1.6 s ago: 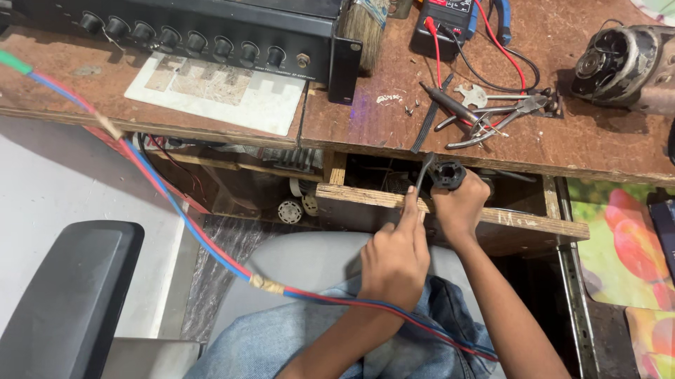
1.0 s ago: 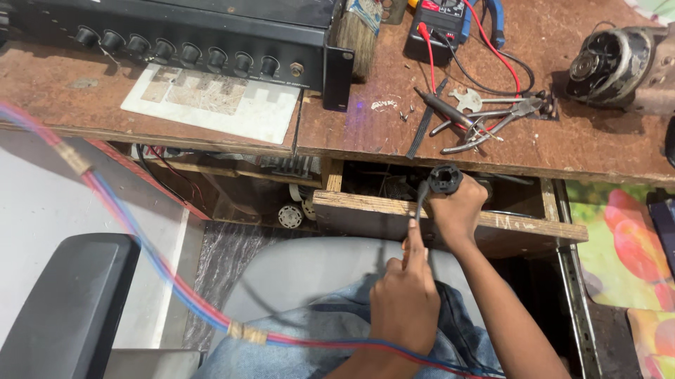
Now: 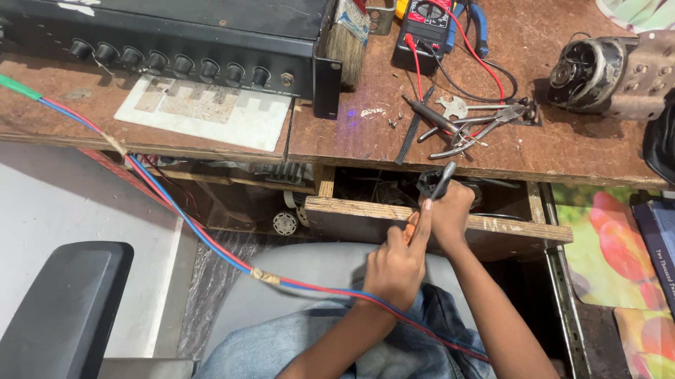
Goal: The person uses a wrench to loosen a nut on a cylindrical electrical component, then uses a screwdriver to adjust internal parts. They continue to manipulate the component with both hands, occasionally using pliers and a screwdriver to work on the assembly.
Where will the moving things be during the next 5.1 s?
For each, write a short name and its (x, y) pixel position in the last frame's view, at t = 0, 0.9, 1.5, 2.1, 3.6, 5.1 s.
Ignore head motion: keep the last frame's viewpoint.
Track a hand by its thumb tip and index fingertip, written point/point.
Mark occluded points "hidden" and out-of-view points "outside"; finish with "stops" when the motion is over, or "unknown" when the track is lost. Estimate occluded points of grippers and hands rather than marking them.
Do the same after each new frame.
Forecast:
black cylindrical housing: (431, 184) (435, 187) (432, 188) (435, 195) (415, 199) (427, 210)
orange-handled metal file: (430, 199) (365, 207) (399, 197) hidden hidden hidden
dark metal shaft with silver disc: (433, 117) (433, 117) (433, 117) (441, 136) (396, 166) (414, 178)
left hand: (414, 245)/(426, 205) (347, 241)/(365, 204) (377, 202)/(392, 187) (422, 135)/(442, 115) (377, 174)/(395, 157) (414, 187)/(423, 174)
right hand: (428, 192)/(436, 198) (428, 190)/(433, 190) (427, 191)/(430, 189) (415, 186)/(429, 200) (409, 202)/(415, 193) (405, 211)/(418, 192)

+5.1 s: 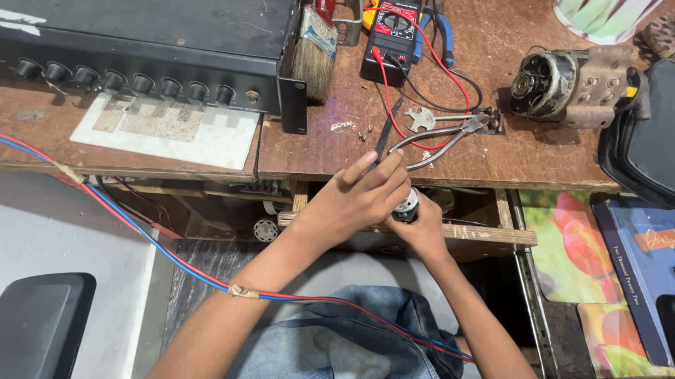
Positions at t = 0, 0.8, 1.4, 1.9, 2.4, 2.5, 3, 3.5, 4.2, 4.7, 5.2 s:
black cylindrical housing: (405, 213) (410, 204) (407, 207) (413, 212) (419, 213) (419, 214) (421, 215) (419, 218) (424, 211) (419, 208) (430, 210)
dark metal shaft with silver disc: (389, 184) (398, 168) (395, 181) (404, 192) (407, 201) (406, 201) (408, 201) (405, 205) (415, 190) (410, 183) (433, 190)
left hand: (389, 193)/(398, 180) (400, 179)/(371, 130) (395, 185)/(391, 174) (403, 200)/(400, 186) (409, 211)/(403, 194) (411, 211)/(403, 196) (412, 212)/(405, 197) (409, 214)/(402, 199) (407, 201)/(408, 189) (411, 199)/(407, 186) (402, 191)/(425, 172)
right hand: (383, 215)/(396, 196) (392, 200)/(401, 184) (395, 204)/(403, 204) (402, 207)/(409, 201) (404, 208)/(412, 201) (403, 209)/(410, 204) (404, 211)/(415, 211) (404, 211)/(415, 210) (405, 217)/(414, 202) (410, 220)/(411, 185) (423, 222)/(431, 186)

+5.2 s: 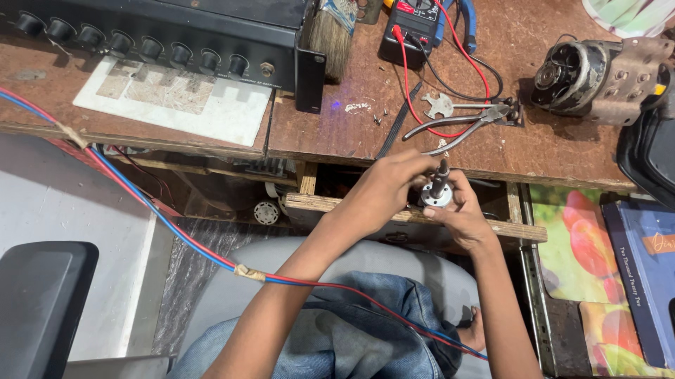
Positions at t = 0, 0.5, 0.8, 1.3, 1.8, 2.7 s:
left hand: (410, 180)/(435, 162) (409, 180)/(435, 159) (438, 190)/(441, 168) (433, 198)/(430, 184) (432, 195)/(426, 183) (414, 184)/(428, 164)

